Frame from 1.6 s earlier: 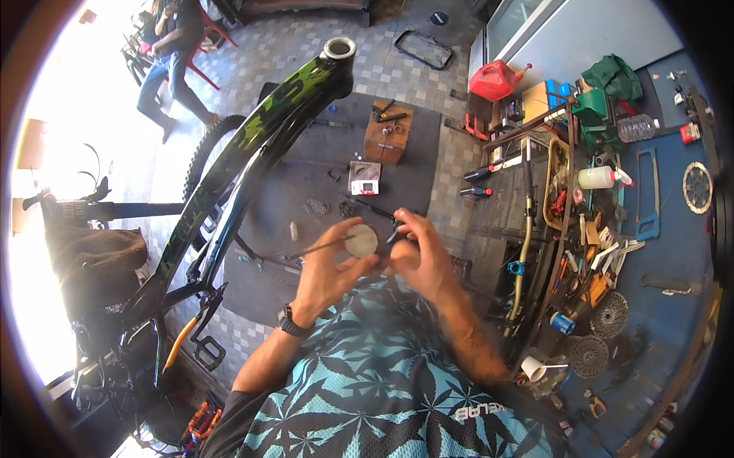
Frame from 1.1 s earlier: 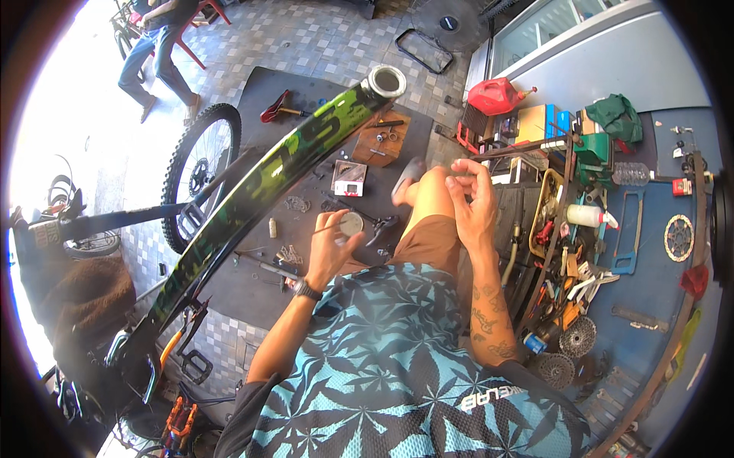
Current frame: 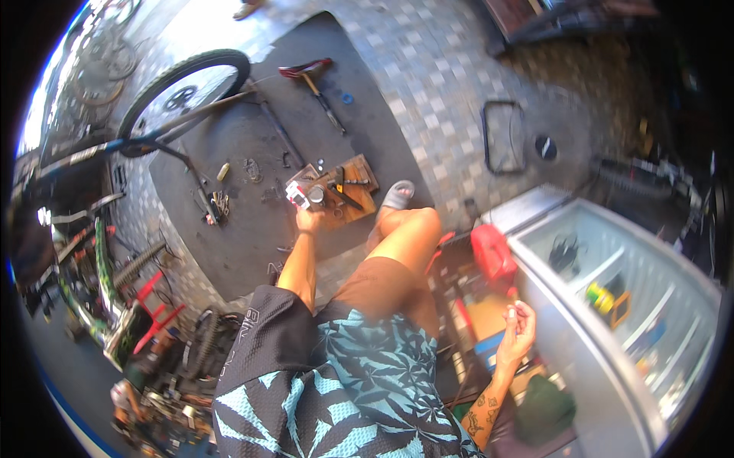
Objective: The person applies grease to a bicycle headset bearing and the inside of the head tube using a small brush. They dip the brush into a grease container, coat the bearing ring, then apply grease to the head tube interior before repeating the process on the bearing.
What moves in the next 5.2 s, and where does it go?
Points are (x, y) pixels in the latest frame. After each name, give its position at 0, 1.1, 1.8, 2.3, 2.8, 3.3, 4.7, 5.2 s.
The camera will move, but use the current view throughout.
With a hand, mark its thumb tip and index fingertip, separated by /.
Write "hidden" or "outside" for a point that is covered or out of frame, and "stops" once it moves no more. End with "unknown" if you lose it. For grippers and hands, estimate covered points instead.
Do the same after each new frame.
left hand: (322, 206)/(304, 203) (199, 308)/(188, 284) (220, 350)/(211, 319) (228, 348)/(217, 320) (224, 354)/(210, 327) unknown

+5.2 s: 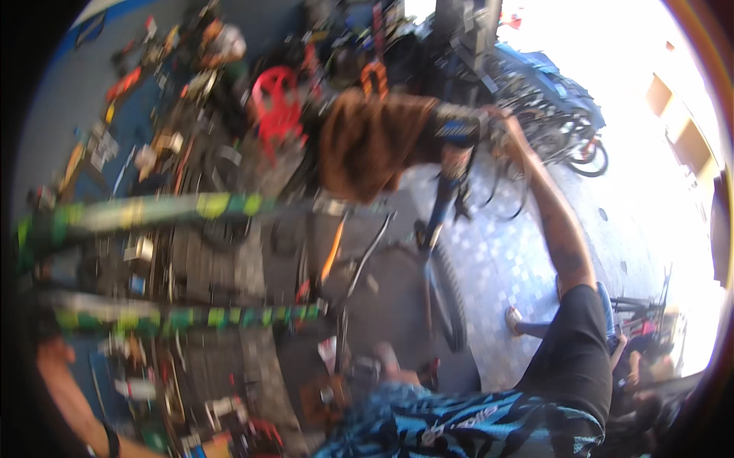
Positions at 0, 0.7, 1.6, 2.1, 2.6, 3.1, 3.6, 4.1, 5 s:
small round grease tub: (325, 395) (325, 395) (325, 395) (325, 395) (325, 395) (330, 396) (314, 401) (262, 415) (277, 397)
green camouflage bicycle frame: (201, 261) (99, 369) stops
right hand: (488, 117)/(480, 110) (528, 145)/(528, 134) (487, 140)/(496, 138) (548, 112)/(544, 100) (412, 385)/(413, 384) (336, 396)/(331, 382) (291, 418)/(280, 402) (278, 398)/(261, 369) (293, 390)/(273, 357)

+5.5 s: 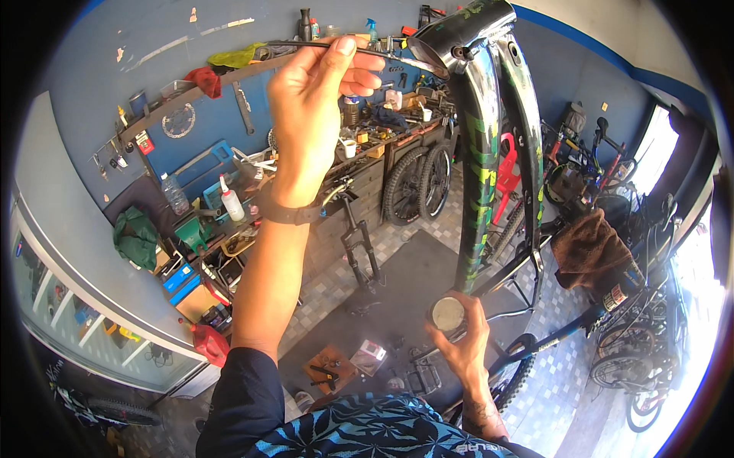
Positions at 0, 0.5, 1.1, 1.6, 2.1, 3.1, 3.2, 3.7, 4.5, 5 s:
small round grease tub: (448, 314) (449, 311) (442, 312) (443, 311) (444, 312) (446, 300) (455, 281) (439, 236) (381, 245) (426, 262)
thin black-handled brush: (356, 50) (403, 106) (387, 127) (343, 73) (340, 46) (344, 61) (360, 64) (376, 227) (341, 91) (387, 52)
left hand: (347, 43)/(363, 44) (400, 132)/(418, 110) (399, 118)/(398, 95) (368, 67)/(374, 54) (351, 40)/(364, 42) (341, 59)/(359, 55) (330, 58)/(351, 53) (343, 225)/(346, 215) (330, 90)/(350, 89) (379, 39)/(408, 52)
right hand: (429, 326)/(452, 296) (429, 326)/(451, 294) (420, 329)/(445, 294) (422, 328)/(446, 294) (425, 328)/(447, 295) (426, 316)/(451, 278) (434, 300)/(462, 257) (420, 265)/(453, 214) (393, 280)/(434, 244) (429, 293)/(475, 260)

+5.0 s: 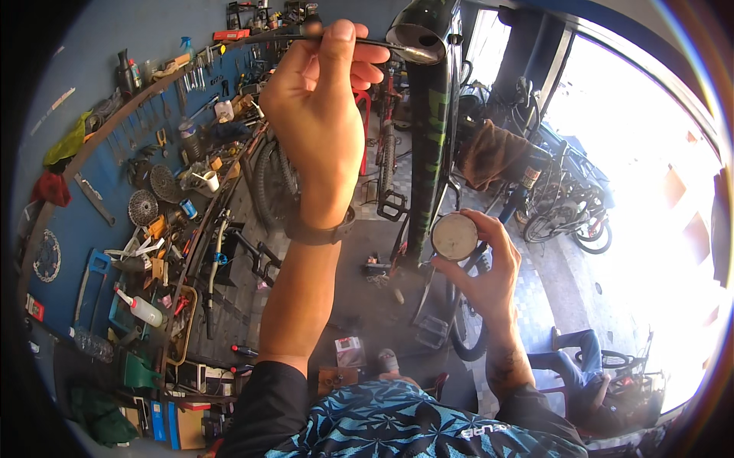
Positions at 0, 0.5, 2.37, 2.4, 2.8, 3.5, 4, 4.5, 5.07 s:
small round grease tub: (454, 236) (450, 241) (427, 229) (426, 229) (409, 234) (358, 264) (365, 264) (378, 266) (381, 268)
thin black-handled brush: (344, 40) (352, 67) (386, 255) (387, 254) (358, 231) (367, 132) (400, 61) (402, 65) (356, 130)
left hand: (344, 25)/(363, 38) (332, 58)/(353, 61) (406, 243)/(412, 230) (407, 246)/(413, 233) (379, 223)/(387, 206) (358, 148)/(393, 136) (410, 64)/(392, 40) (408, 70)/(398, 34) (337, 134)/(395, 119)
right hand: (435, 260)/(463, 211) (429, 263)/(458, 215) (418, 256)/(433, 195) (417, 258)/(431, 197) (396, 261)/(412, 205) (359, 293)/(354, 241) (368, 293)/(359, 242) (379, 294)/(370, 244) (384, 295)/(372, 250)

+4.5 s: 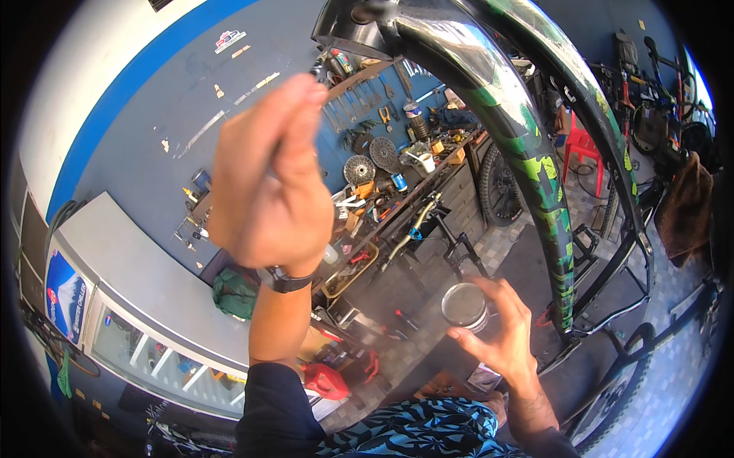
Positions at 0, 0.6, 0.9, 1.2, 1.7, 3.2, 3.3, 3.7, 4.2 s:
small round grease tub: (466, 307) (471, 311) (473, 312) (474, 314) (471, 319) outside outside outside outside
thin black-handled brush: (305, 97) (355, 158) (344, 135) (290, 156) (280, 102) (429, 93) (432, 86) (448, 67) (362, 100)
left hand: (300, 104)/(281, 72) (368, 157)/(388, 143) (353, 148)/(342, 117) (291, 142)/(291, 99) (247, 108)/(287, 80) (423, 137)/(448, 103) (428, 134)/(451, 100) (446, 107)/(460, 77) (348, 96)/(359, 79)
right hand: (446, 334)/(473, 280) (453, 339)/(475, 287) (455, 339)/(476, 287) (457, 341)/(480, 290) (451, 347)/(479, 295) outside outside outside outside

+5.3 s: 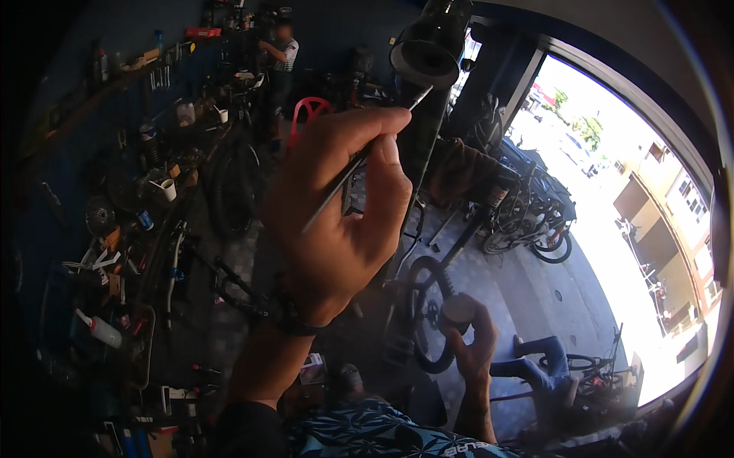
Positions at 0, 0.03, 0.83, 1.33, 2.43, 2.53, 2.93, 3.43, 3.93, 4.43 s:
small round grease tub: (459, 310) (460, 310) (459, 302) (457, 301) (437, 288) (437, 283) (424, 276) (421, 272) (418, 268) (413, 264)
thin black-handled brush: (365, 155) (356, 149) (341, 112) (366, 71) (336, 89) (321, 93) (389, 156) (328, 86) (377, 139) (368, 131)
left hand: (368, 137)/(382, 110) (362, 135)/(376, 108) (359, 109)/(369, 84) (320, 84)/(352, 71) (327, 99)/(341, 71) (321, 90)/(332, 68) (387, 136)/(404, 110) (321, 89)/(328, 68) (364, 140)/(412, 126) (353, 168)/(367, 128)
right hand: (440, 329)/(461, 298) (440, 330)/(461, 299) (441, 320)/(462, 290) (439, 320)/(460, 289) (422, 306)/(437, 275) (423, 302)/(437, 271) (411, 294)/(424, 263) (409, 291)/(420, 260) (407, 286)/(417, 255) (402, 283)/(410, 249)

